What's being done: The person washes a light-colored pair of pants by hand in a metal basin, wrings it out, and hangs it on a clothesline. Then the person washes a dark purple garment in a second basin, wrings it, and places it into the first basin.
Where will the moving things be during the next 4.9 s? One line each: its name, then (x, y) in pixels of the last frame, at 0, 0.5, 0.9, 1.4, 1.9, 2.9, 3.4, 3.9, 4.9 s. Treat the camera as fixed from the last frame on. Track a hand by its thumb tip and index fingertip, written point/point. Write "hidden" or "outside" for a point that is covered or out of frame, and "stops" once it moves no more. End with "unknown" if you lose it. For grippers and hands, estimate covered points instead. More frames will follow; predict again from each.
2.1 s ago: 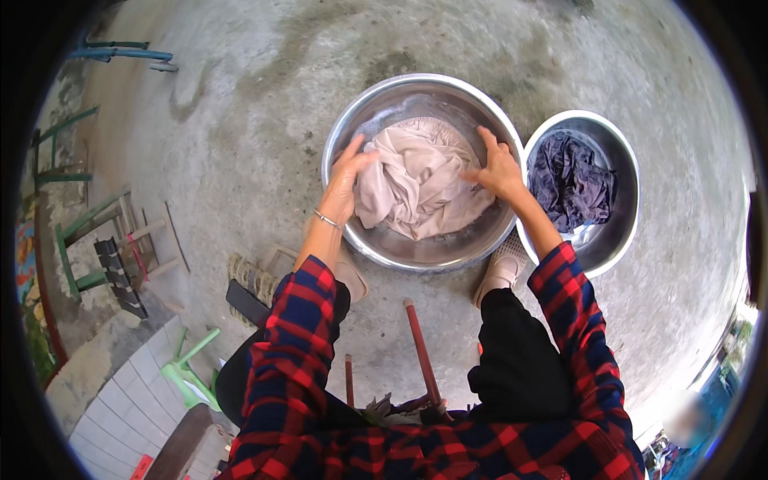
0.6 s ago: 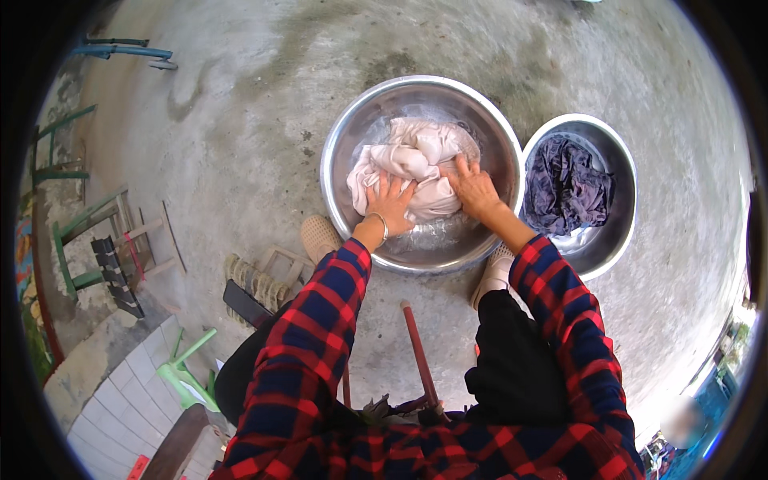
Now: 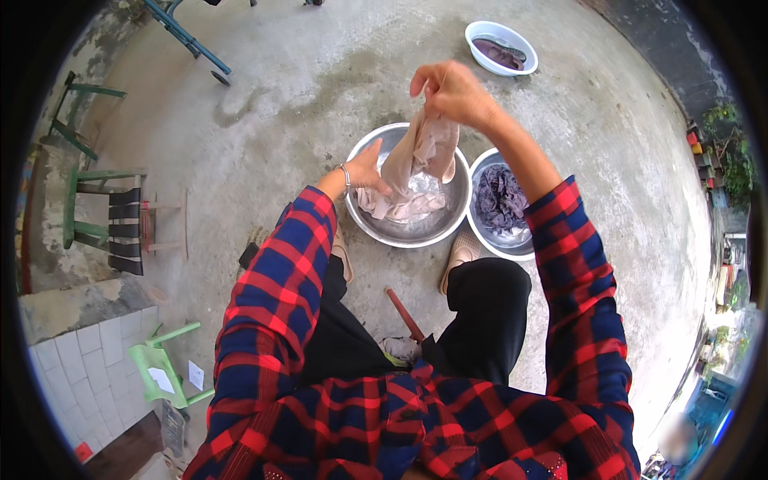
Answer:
light pinkish-beige pants: (413, 162) (402, 100) (421, 152) (426, 152) (435, 186) (418, 153) (419, 140) (406, 163) (420, 146)
left hand: (388, 194)/(378, 139) (406, 170)/(384, 136) (396, 157)/(399, 139) (429, 162)/(434, 132) (481, 227)/(496, 209) (375, 129)/(373, 132) (380, 138)/(398, 118) (392, 137)/(401, 133) (384, 128)/(391, 105)
right hand: (429, 107)/(418, 97) outside (482, 100)/(475, 79) (446, 164)/(441, 180) (445, 168)/(425, 172) (464, 141)/(429, 136) (481, 141)/(435, 129) (403, 186)/(404, 165) (451, 179)/(426, 168)

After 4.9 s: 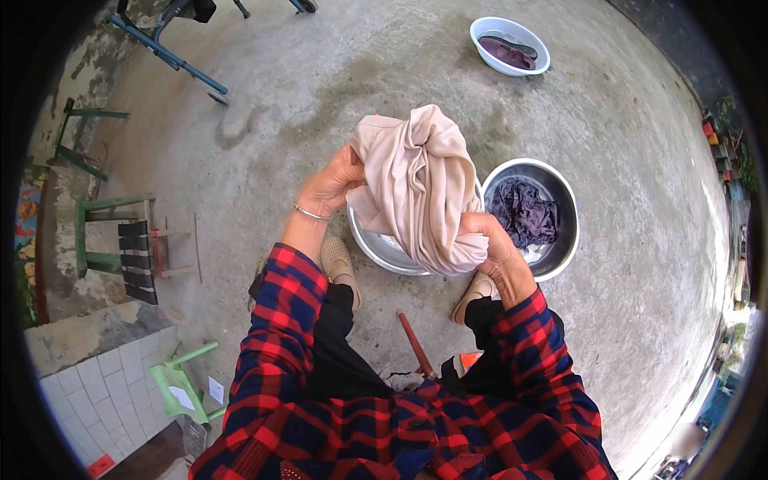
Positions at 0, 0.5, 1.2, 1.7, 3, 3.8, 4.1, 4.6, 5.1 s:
light pinkish-beige pants: (420, 186) (436, 184) (456, 174) (409, 205) (411, 221) (417, 168) (426, 184) (426, 184) (415, 206)
left hand: (378, 169)/(387, 135) (377, 146)/(391, 142) (382, 159)/(401, 148) (416, 186)/(416, 152) (405, 187)/(410, 186) (394, 152)/(389, 141) (394, 175)/(418, 163) (384, 142)/(429, 154) (397, 153)/(444, 182)
right hand: (455, 228)/(429, 210) (471, 197)/(444, 182) (493, 176)/(463, 160) (442, 211)/(411, 207) (409, 227)/(411, 228) (459, 162)/(434, 171) (464, 163)/(466, 157) (430, 205)/(448, 184) (404, 285)/(398, 268)

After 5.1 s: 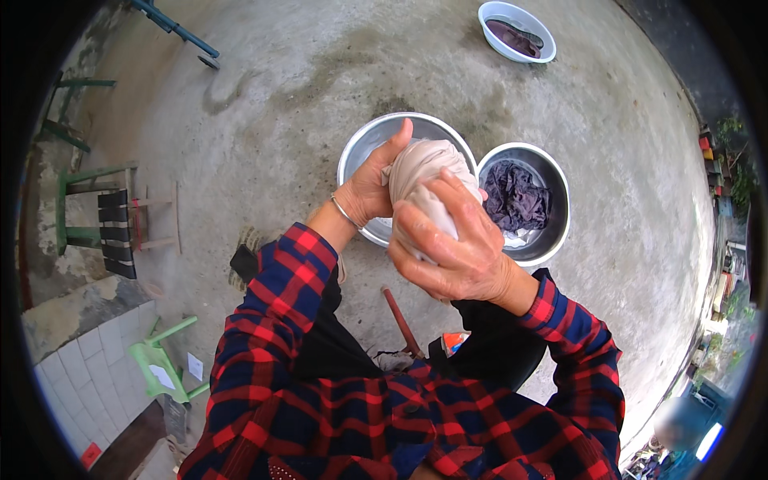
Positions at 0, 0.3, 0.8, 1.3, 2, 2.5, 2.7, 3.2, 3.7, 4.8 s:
light pinkish-beige pants: (426, 178) (430, 189) (432, 201) (434, 175) (449, 184) (423, 186) (424, 190) (420, 200) (452, 144) (438, 138)
left hand: (407, 120)/(454, 156) (435, 148)/(452, 166) (452, 176)/(456, 179) (437, 150)/(442, 150) (433, 138)/(454, 109) (404, 114)/(408, 123) (423, 138)/(418, 141) (430, 148)/(420, 156) (365, 94)/(388, 77) (411, 111)/(421, 100)
right hand: (411, 261)/(408, 242) (395, 266)/(386, 253) (402, 265)/(398, 249) (401, 258)/(379, 243) (476, 172)/(433, 165) (450, 187)/(419, 173) (420, 208)/(406, 182) (408, 208)/(407, 199) (472, 170)/(444, 147) (473, 164)/(463, 141)

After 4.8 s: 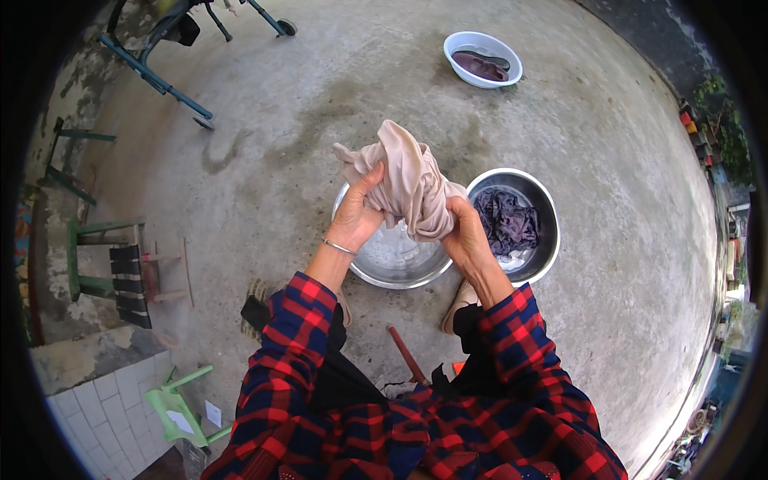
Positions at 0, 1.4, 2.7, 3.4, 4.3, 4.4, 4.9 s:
light pinkish-beige pants: (408, 182) (385, 193) (392, 200) (438, 249) hidden hidden hidden
left hand: (378, 163)/(389, 151) (349, 163)/(366, 142) (343, 179)/(364, 172) (436, 255)/(409, 201) unknown
right hand: (444, 201)/(434, 181) (422, 241)/(402, 187) (418, 246)/(409, 201) (447, 315)/(434, 279) unknown

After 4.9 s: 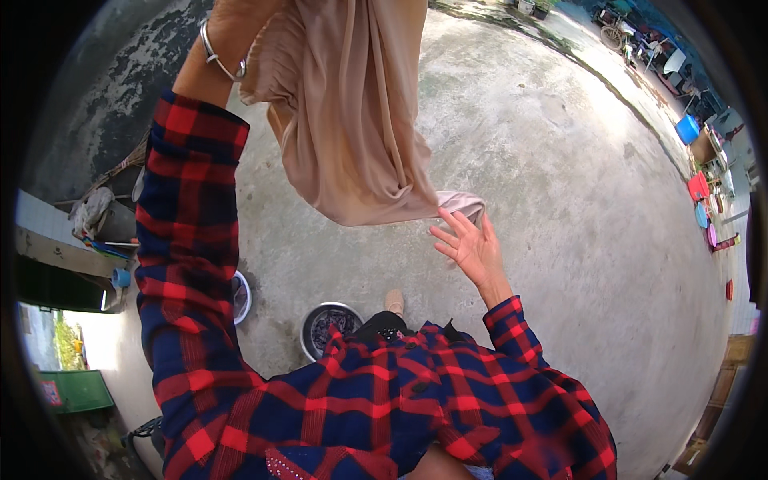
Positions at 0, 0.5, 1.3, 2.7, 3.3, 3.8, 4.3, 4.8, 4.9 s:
light pinkish-beige pants: (354, 114) (525, 18) (588, 22) (583, 7) outside outside outside outside outside
right hand: (503, 217)/(474, 208) (567, 158)/(557, 156) (620, 16)/(613, 10) (618, 6)/(615, 3) (608, 1)/outside outside outside outside outside

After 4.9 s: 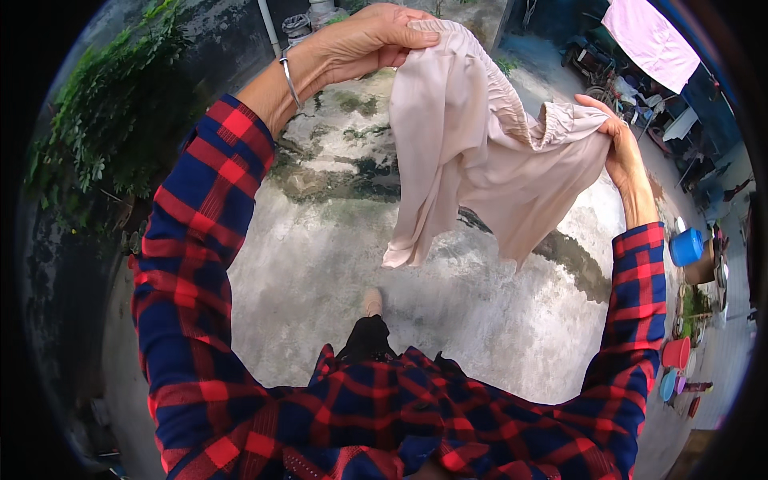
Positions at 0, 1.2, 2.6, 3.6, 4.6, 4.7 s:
light pinkish-beige pants: (486, 150) (470, 36) (457, 15) outside outside outside
left hand: (443, 33)/(452, 35) outside outside outside outside outside
right hand: (602, 129)/(582, 98) (560, 21)/(553, 15) outside outside outside outside

